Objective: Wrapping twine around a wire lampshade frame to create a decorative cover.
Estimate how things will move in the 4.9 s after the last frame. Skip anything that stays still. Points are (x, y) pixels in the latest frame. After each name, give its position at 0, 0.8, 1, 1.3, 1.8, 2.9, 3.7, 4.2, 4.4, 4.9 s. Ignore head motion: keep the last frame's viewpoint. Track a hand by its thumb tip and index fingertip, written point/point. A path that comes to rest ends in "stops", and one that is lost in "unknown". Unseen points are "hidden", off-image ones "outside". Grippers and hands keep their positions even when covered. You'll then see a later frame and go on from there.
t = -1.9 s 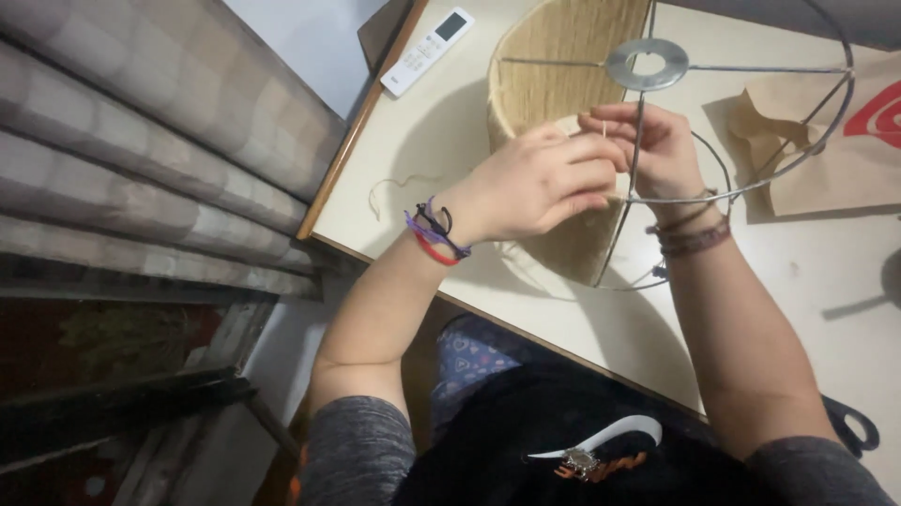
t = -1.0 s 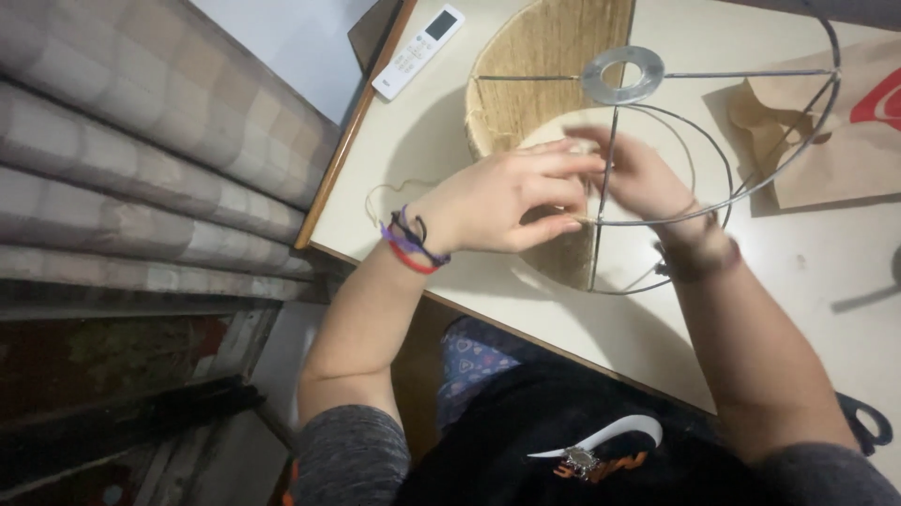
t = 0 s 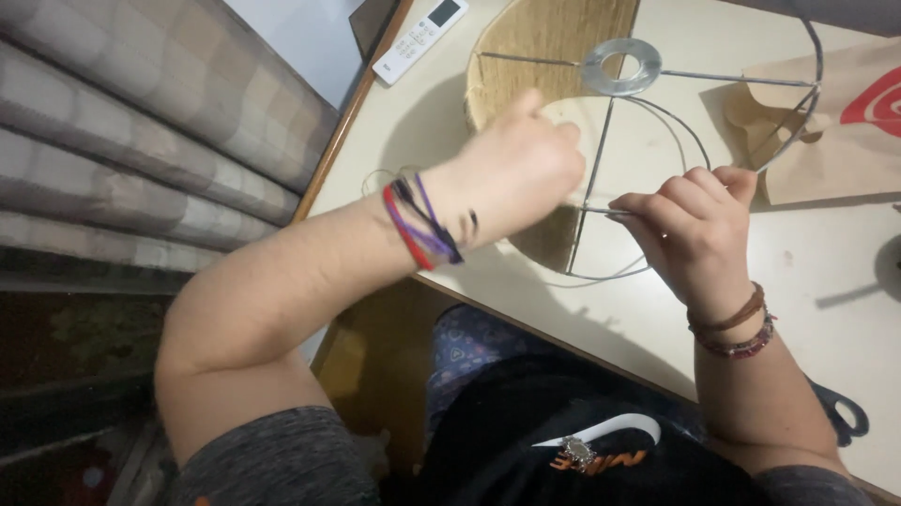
wire lampshade frame partly wrapped in twine: (608, 119) (624, 97) (615, 101) (625, 97) (626, 109) (617, 104) (630, 125) (631, 126) (638, 122) (642, 114)
left hand: (568, 189)/(538, 193) (577, 308)/(579, 301) (560, 277)/(566, 285) (584, 276)/(560, 263) (584, 256)/(587, 254) (588, 246)/(584, 256) (445, 164)/(447, 155) (586, 162)/(586, 165) (591, 153)/(598, 159) (572, 158)/(593, 174)
right hand: (610, 201)/(624, 208) (651, 146)/(668, 155) (638, 154)/(655, 158) (646, 150)/(667, 153) (731, 189)/(757, 165) (593, 212)/(605, 208) (613, 250)/(620, 253) (594, 264)/(597, 266) (591, 264)/(599, 262) (601, 256)/(604, 258)

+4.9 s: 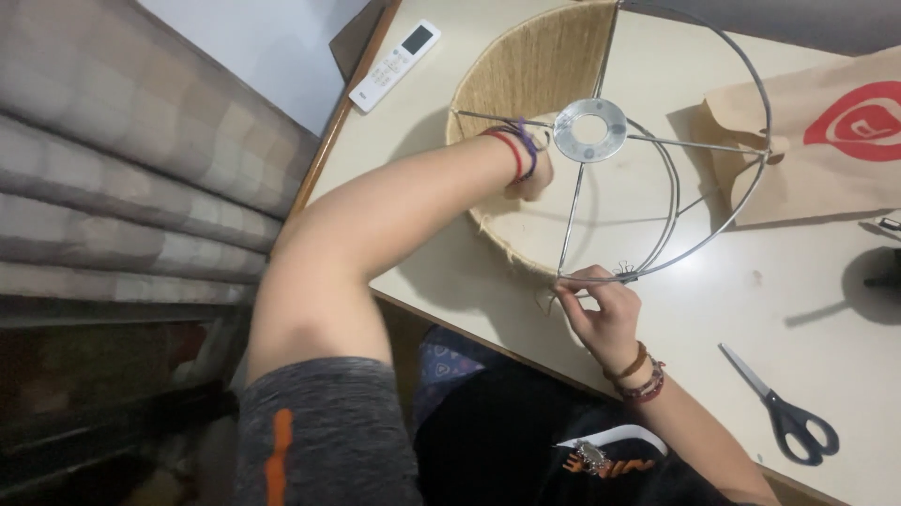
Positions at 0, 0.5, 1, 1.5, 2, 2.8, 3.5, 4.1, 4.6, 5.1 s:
wire lampshade frame partly wrapped in twine: (591, 148) (576, 131) (573, 122) (582, 149) (583, 160) (563, 150) (563, 132) (577, 125) (589, 141) (597, 155)
small bundle of jute twine: hidden (269, 190) (402, 180) (537, 169) (498, 164) (415, 154) (357, 217) (590, 248) (627, 238) (622, 245)
left hand: (532, 186)/(554, 201) (282, 213)/(278, 178) (550, 274)/(550, 239) (429, 267)/(433, 261) (570, 192)/(560, 162) (420, 197)/(418, 171) (360, 235)/(370, 227) (550, 277)/(556, 243) (542, 166)/(562, 170) (597, 247)/(632, 235)
right hand: (558, 284)/(561, 287) (569, 229)/(580, 243) (576, 154)/(587, 169) (562, 268)/(568, 272) (539, 289)/(542, 290) (539, 268)/(543, 266) (567, 231)/(567, 244) (580, 215)/(586, 228) (567, 272)/(576, 271) (584, 289)/(581, 285)

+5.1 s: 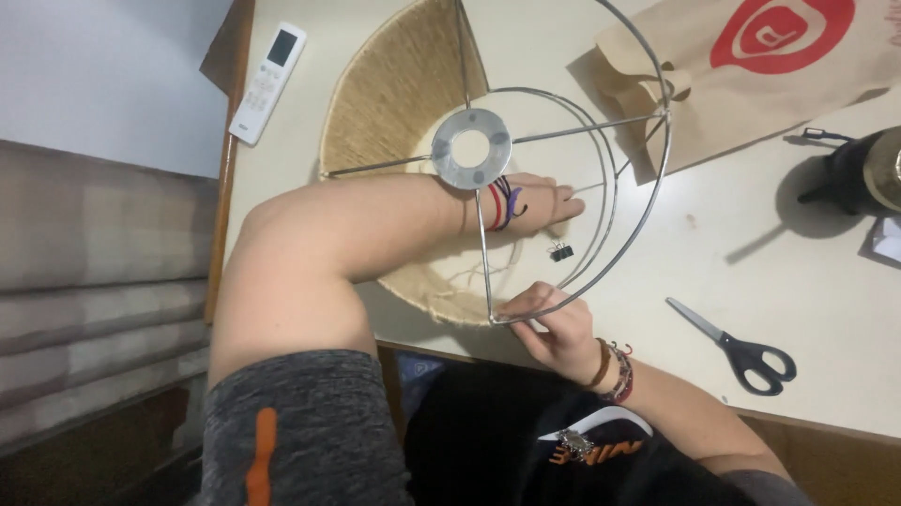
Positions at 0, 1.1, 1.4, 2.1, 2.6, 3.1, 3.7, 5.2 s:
wire lampshade frame partly wrapped in twine: (486, 166) (463, 139) (455, 137) (436, 127) (445, 116) (455, 110) (449, 119) (443, 130)
small bundle of jute twine: (559, 226) (366, 323) (398, 308) (292, 371) stops
small black binder clip: (562, 253) (562, 253) (562, 253) (562, 253) (562, 253) (545, 257) (516, 249) hidden
left hand: (536, 232)/(568, 212) (398, 305)/(395, 291) (427, 289)/(434, 265) (464, 281)/(474, 267) (467, 259)/(481, 251) (470, 276)/(476, 272) (471, 269)/(480, 305) (414, 200)/(417, 179)
right hand: (504, 317)/(500, 312) (512, 220)/(518, 238) (493, 210)/(501, 223) (454, 197)/(468, 210) (442, 196)/(462, 204) (496, 247)/(490, 238) (493, 252)/(489, 253) (492, 256)/(477, 241)

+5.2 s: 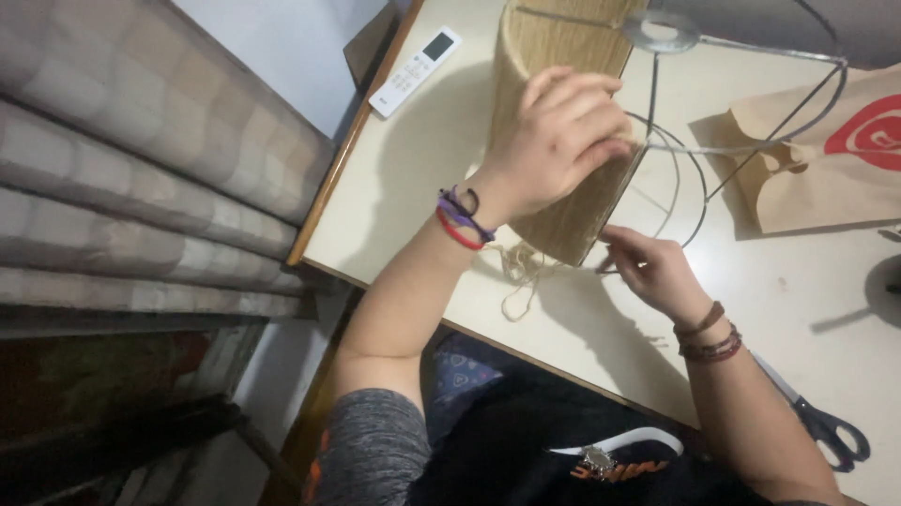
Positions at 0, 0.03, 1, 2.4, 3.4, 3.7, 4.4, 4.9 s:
wire lampshade frame partly wrapped in twine: (633, 112) (635, 113) (616, 126) (628, 125) (622, 127) (610, 121) (662, 101) (637, 109)
small black binder clip: hidden hidden (647, 271) (647, 271) (647, 271) (595, 275) hidden hidden
left hand: (630, 149)/(627, 137) (628, 153)/(625, 144) (610, 173)/(600, 164) (631, 276)/(627, 266) (570, 276)/(588, 292) (584, 273)/(589, 293) (471, 243)/(478, 247) (578, 129)/(568, 136)
right hand: (613, 247)/(601, 231) (618, 241)/(606, 228) (629, 211)/(624, 194) (655, 163)/(674, 180) (718, 136)/(728, 142) (594, 276)/(598, 264) (602, 255)/(617, 261) (586, 265)/(611, 280)

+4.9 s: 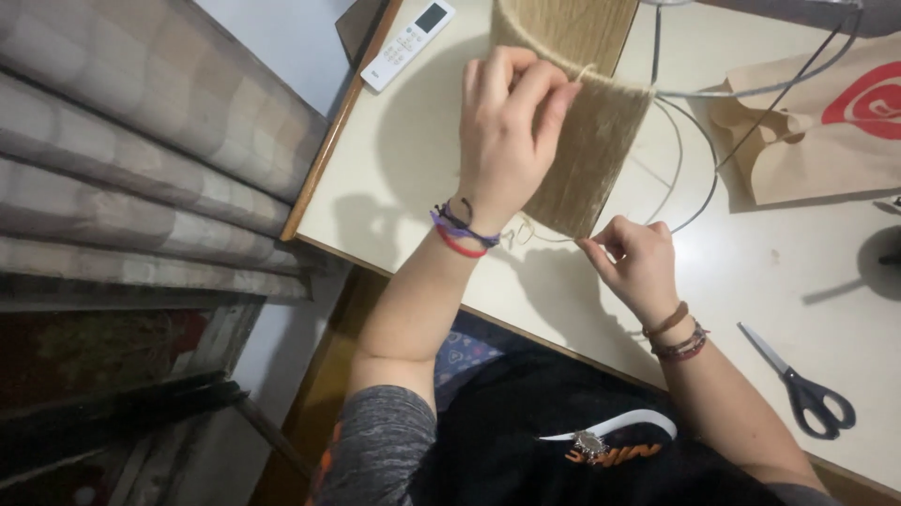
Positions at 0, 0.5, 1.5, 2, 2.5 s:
wire lampshade frame partly wrapped in twine: (633, 77) (629, 79) (655, 72) (623, 66) (604, 81)
left hand: (570, 90)/(559, 98) (579, 104)/(554, 105) (425, 263)/(418, 267) (598, 73)/(561, 69) (575, 74)/(558, 70)
right hand: (581, 239)/(606, 253) (580, 236)/(604, 249) (607, 221)/(631, 235) (584, 229)/(611, 242) (580, 235)/(605, 247)

